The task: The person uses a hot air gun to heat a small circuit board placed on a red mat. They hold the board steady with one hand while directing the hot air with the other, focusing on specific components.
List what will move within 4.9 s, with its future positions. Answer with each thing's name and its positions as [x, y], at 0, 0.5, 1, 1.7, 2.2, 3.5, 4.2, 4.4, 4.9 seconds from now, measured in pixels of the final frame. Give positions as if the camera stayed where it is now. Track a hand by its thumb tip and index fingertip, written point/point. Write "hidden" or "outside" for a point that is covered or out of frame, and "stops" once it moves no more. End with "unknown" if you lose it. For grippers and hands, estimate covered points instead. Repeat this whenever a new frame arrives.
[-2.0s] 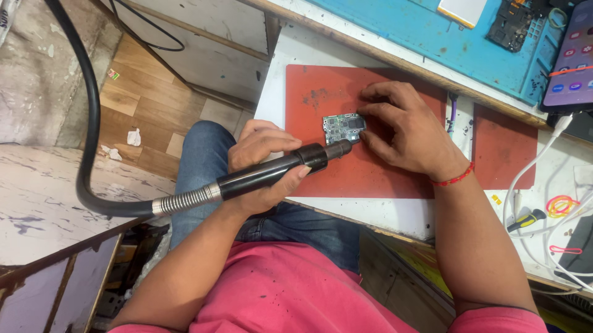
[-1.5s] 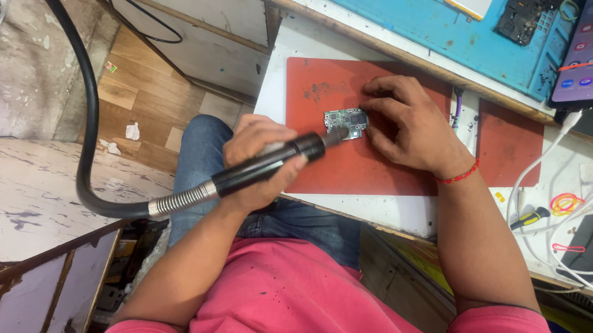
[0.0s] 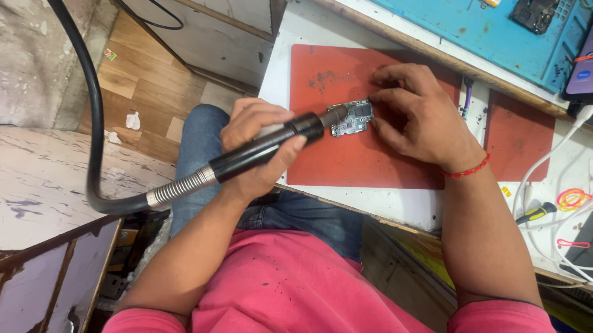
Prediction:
small green circuit board: [350, 117] [360, 109] [362, 110] [362, 111] [359, 118] stops
right hand: [379, 122]/[374, 99] [368, 128]/[373, 95] [373, 129]/[371, 95] [376, 132]/[372, 96] [372, 135]/[369, 102] stops

